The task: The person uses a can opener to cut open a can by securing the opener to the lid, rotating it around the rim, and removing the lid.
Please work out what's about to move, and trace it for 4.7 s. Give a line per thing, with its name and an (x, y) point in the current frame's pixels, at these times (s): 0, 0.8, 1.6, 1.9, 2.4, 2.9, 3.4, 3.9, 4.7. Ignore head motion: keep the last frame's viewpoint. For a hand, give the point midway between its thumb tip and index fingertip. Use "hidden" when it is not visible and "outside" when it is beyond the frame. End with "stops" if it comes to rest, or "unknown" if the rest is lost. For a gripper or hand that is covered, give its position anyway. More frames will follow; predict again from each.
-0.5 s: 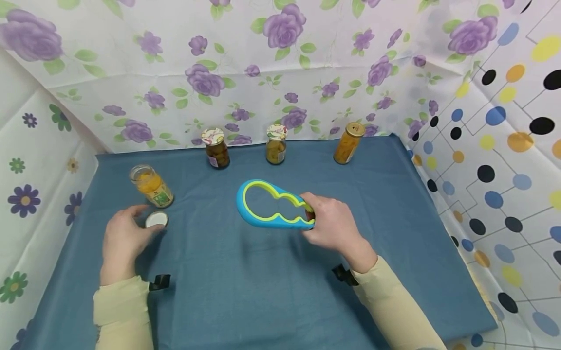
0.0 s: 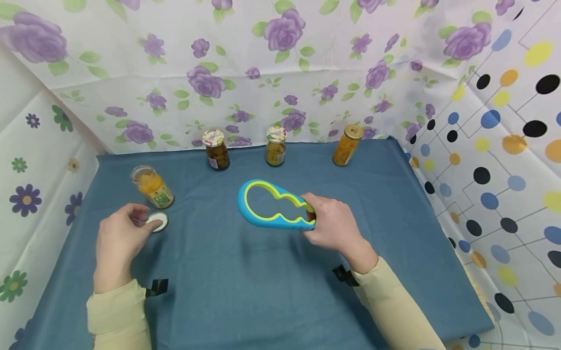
blue and green jar opener: (277, 206) (282, 204) (287, 206) (288, 206) (288, 205) (289, 205) (289, 204) (289, 201) (279, 203)
glass jar of dark brown fruit: (217, 155) (217, 155) (217, 155) (217, 152) (217, 150) (217, 149) (217, 150) (222, 162) (241, 211)
white patterned lid with red print: (212, 137) (212, 137) (212, 137) (212, 138) (213, 139) (212, 139) (212, 139) (218, 152) (238, 201)
left hand: (156, 215) (187, 194) (212, 151) (215, 148) (219, 146) (220, 147) (220, 147) (227, 159) (251, 213)
right hand: (301, 216) (304, 214) (311, 216) (310, 215) (310, 214) (310, 215) (311, 214) (311, 211) (301, 205)

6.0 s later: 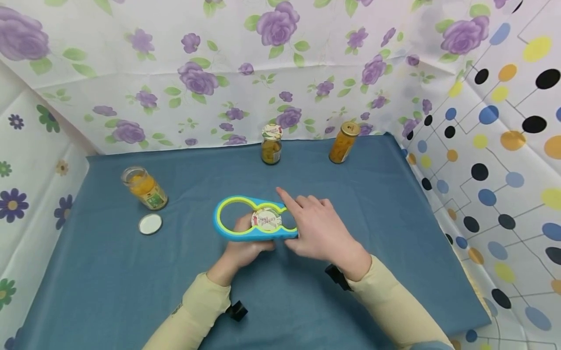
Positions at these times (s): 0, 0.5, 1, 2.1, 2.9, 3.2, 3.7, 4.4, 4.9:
blue and green jar opener: (261, 219) (260, 219) (259, 219) (260, 223) (259, 225) (260, 226) (257, 230) (256, 244) (254, 249)
white patterned lid with red print: (266, 220) (265, 222) (264, 221) (265, 226) (265, 227) (266, 228) (263, 232) (264, 243) (262, 247)
left hand: (272, 230) (271, 231) (270, 232) (271, 235) (270, 240) (270, 241) (268, 246) (270, 254) (270, 258)
right hand: (279, 214) (278, 221) (277, 221) (281, 223) (283, 223) (283, 224) (281, 228) (282, 234) (280, 237)

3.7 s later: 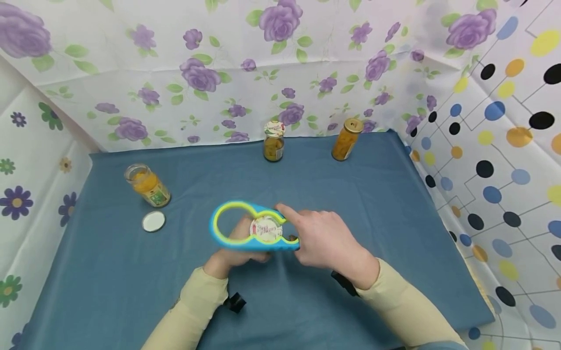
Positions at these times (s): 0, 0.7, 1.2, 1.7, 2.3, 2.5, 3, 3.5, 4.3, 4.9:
blue and green jar opener: (259, 227) (259, 241) (257, 247) (258, 247) (260, 241) (261, 237) (268, 224) (277, 211) (291, 207) (296, 207)
glass jar of dark brown fruit: hidden hidden hidden hidden (266, 255) (265, 256) (263, 248) (258, 239) (251, 232) (246, 222)
white patterned lid with red print: (266, 229) (267, 240) (265, 245) (266, 245) (268, 240) (270, 236) (276, 225) (285, 214) (298, 211) (303, 211)
left hand: (271, 244) (273, 251) (273, 256) (275, 255) (274, 250) (275, 252) (274, 256) (269, 243) (263, 238) (259, 228)
right hand: (284, 225) (285, 232) (283, 234) (283, 234) (284, 228) (286, 225) (293, 221) (301, 217) (311, 217) (316, 218)

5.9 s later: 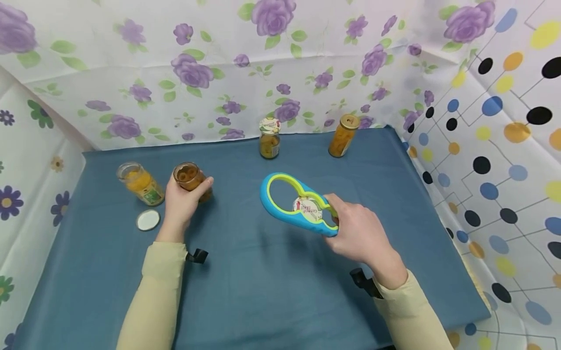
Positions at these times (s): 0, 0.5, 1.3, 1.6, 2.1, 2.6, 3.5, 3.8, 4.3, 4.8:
blue and green jar opener: (301, 205) (299, 205) (297, 207) (296, 207) (295, 208) (293, 207) (287, 207) (278, 205) (272, 206) (265, 214)
white patterned lid with red print: (308, 209) (306, 209) (304, 211) (303, 211) (302, 212) (300, 211) (294, 211) (285, 208) (280, 209) (272, 216)
left hand: (204, 174) (202, 172) (198, 172) (198, 173) (198, 174) (191, 177) (159, 189) (202, 189) (258, 199) (264, 207)
right hand: (319, 217) (319, 217) (316, 218) (315, 219) (314, 220) (311, 219) (305, 217) (298, 216) (293, 215) (287, 217)

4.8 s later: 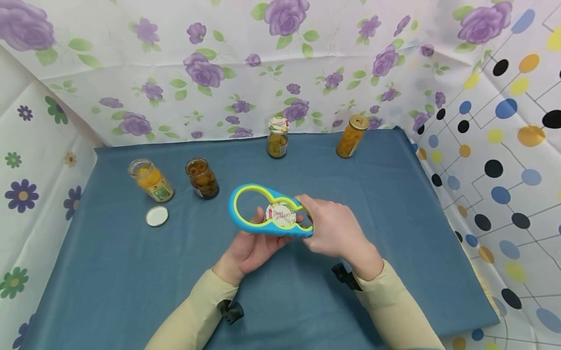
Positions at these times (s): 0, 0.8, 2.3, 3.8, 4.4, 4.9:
blue and green jar opener: (273, 213) (271, 220) (269, 225) (281, 208) stops
white patterned lid with red print: (280, 216) (278, 222) (276, 225) (196, 207) (207, 211) (209, 211)
left hand: (273, 206) (273, 212) (275, 222) (201, 206) (210, 210) (212, 211)

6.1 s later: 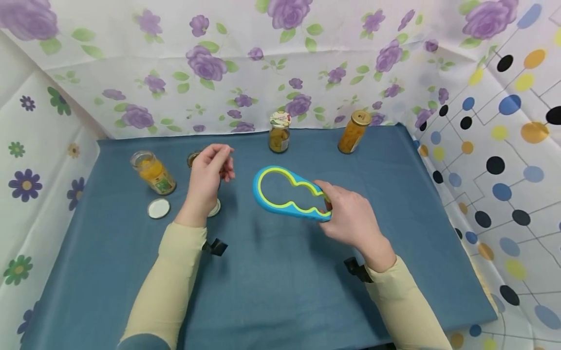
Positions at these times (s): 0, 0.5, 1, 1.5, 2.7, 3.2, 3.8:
blue and green jar opener: (293, 194) (303, 189) (309, 187) (314, 186) stops
jar of yellow fruit with patterned lid: (280, 133) (280, 133) (280, 133) (279, 131) (275, 134) (274, 136) (264, 153)
left hand: (231, 151) (244, 137) (266, 136) (275, 129) (274, 136) (274, 138) (267, 151)
right hand: (313, 201) (322, 196) (328, 195) (332, 195) stops

